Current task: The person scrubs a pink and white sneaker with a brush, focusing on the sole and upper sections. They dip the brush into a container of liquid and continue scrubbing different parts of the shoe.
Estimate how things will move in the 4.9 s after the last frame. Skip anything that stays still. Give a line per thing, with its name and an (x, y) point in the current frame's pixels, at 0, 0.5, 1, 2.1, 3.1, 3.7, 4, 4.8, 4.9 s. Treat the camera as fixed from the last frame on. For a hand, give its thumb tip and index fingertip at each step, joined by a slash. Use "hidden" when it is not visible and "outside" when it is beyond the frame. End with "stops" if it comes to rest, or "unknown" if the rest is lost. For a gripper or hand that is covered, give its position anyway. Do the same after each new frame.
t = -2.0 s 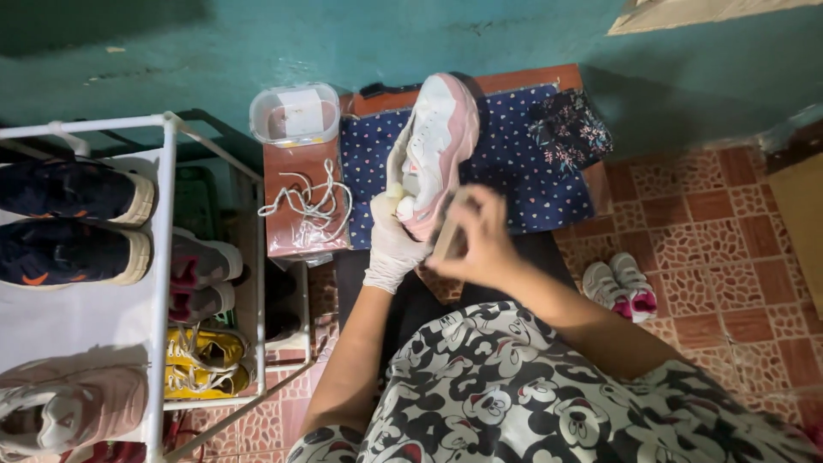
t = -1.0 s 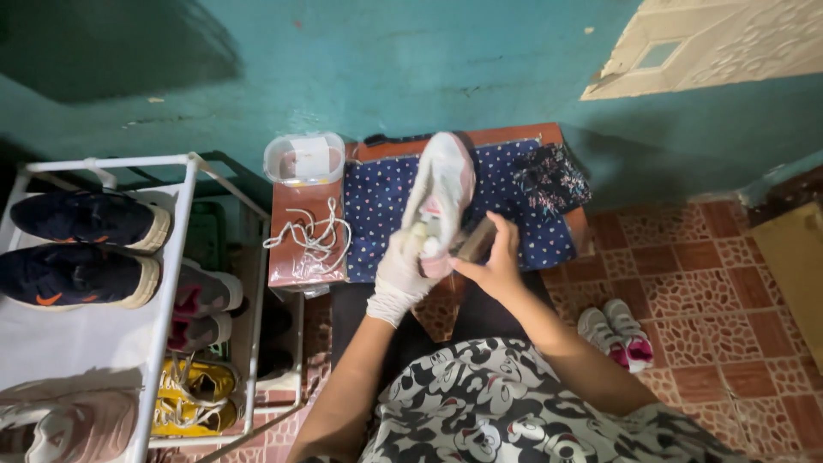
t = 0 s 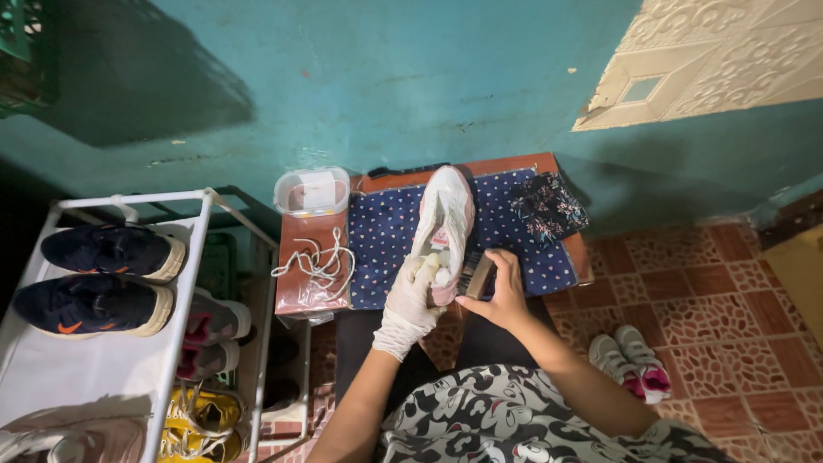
pink and white sneaker: (444, 229) (445, 232) (448, 233) (453, 239) (434, 235) stops
wooden scrub brush: (476, 275) (478, 276) (482, 272) (476, 285) (455, 296) (470, 276) (468, 269) (462, 235) (459, 237)
left hand: (444, 312)/(435, 254) (455, 316)/(441, 257) (446, 296)/(436, 283) (458, 286)/(448, 299) (429, 276)/(423, 294) (418, 310)/(416, 261) (439, 304)/(392, 244) (458, 305)/(396, 240) (460, 306)/(398, 240)
right hand: (455, 298)/(485, 249) (458, 303)/(488, 250) (461, 300)/(494, 246) (449, 305)/(487, 260) (429, 318)/(468, 271) (444, 296)/(494, 250) (444, 292)/(487, 240) (440, 253)/(476, 196) (433, 257)/(471, 198)

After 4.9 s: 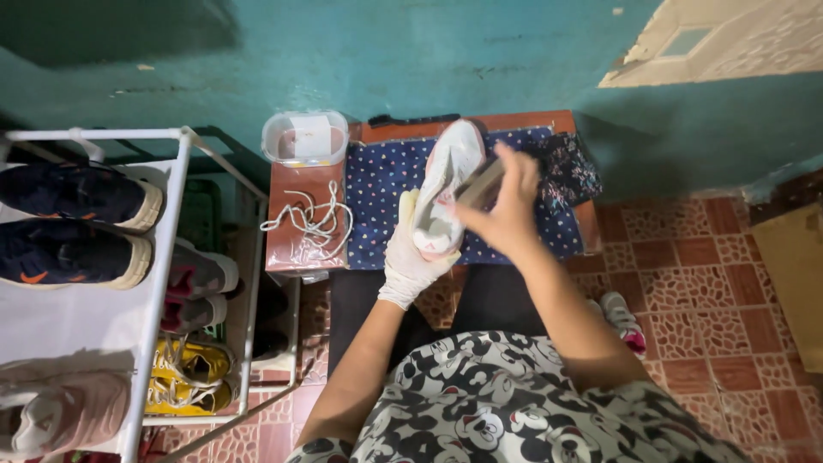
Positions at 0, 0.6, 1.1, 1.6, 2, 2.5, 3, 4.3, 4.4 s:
pink and white sneaker: (446, 186) (452, 182) (454, 163) (455, 169) (451, 173) (450, 177) stops
wooden scrub brush: (478, 184) (532, 182) (538, 180) (509, 174) (499, 181) (493, 185) (494, 181) (492, 190) (487, 193)
left hand: (472, 256)/(411, 185) (424, 253)/(424, 184) (444, 213)/(438, 168) (466, 190)/(452, 185) (469, 196)/(453, 193) (465, 199)/(454, 205) (460, 221)/(465, 197) (468, 228)/(467, 210) (468, 228)/(467, 211)
right hand: (449, 205)/(496, 141) (514, 198)/(563, 151) (515, 196)/(566, 151) (484, 202)/(532, 131) (471, 216)/(505, 141) (469, 203)/(495, 169) (485, 203)/(498, 167) (479, 225)/(486, 183) (475, 230)/(482, 186)

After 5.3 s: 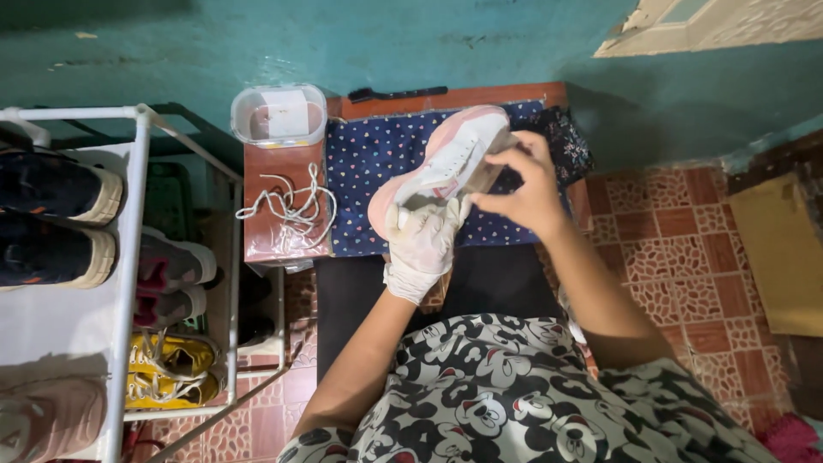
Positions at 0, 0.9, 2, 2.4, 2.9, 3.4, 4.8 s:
wooden scrub brush: (487, 170) (491, 168) (486, 172) (488, 180) (512, 155) (478, 162) (477, 156)
left hand: (456, 217)/(457, 202) (454, 216)/(458, 197) (451, 220)/(462, 202) (451, 221)/(460, 202) (449, 219)/(455, 202) (446, 204)/(427, 204) (439, 208)/(428, 181)
right hand: (471, 198)/(486, 158) (475, 195)/(499, 148) (476, 201)/(489, 152) (473, 208)/(489, 165) (492, 183)/(514, 139) (457, 181)/(485, 146) (460, 182)/(494, 132)

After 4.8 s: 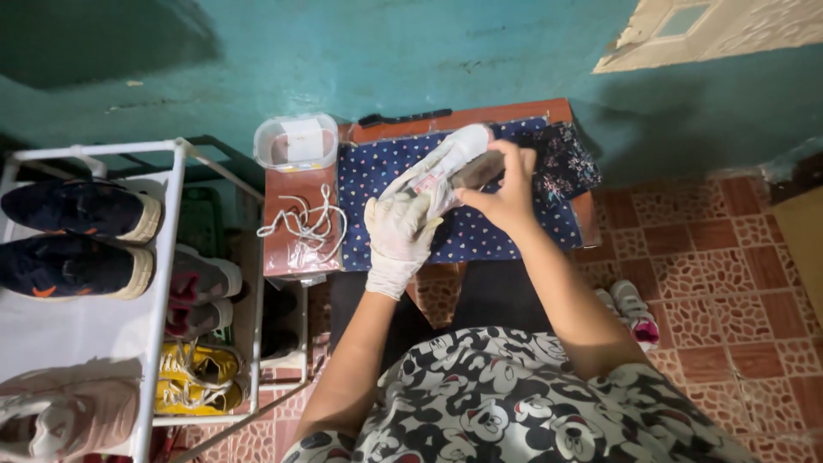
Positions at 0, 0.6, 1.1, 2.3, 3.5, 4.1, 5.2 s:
pink and white sneaker: (432, 179) (432, 186) (448, 178) (438, 182) (433, 191) (437, 186) (408, 190)
wooden scrub brush: (477, 170) (453, 187) (451, 212) (500, 135) (459, 151) (475, 131) (282, 126)
left hand: (442, 220)/(430, 195) (445, 235)/(391, 186) (428, 219)/(411, 186) (444, 233)/(397, 187) (417, 177)/(416, 172) (417, 177)/(416, 168) (404, 228)/(378, 178)
right hand: (462, 195)/(492, 147) (431, 212)/(455, 148) (433, 240)/(445, 174) (476, 152)/(520, 103) (442, 179)/(468, 113) (459, 154)/(486, 93) (259, 121)/(292, 97)

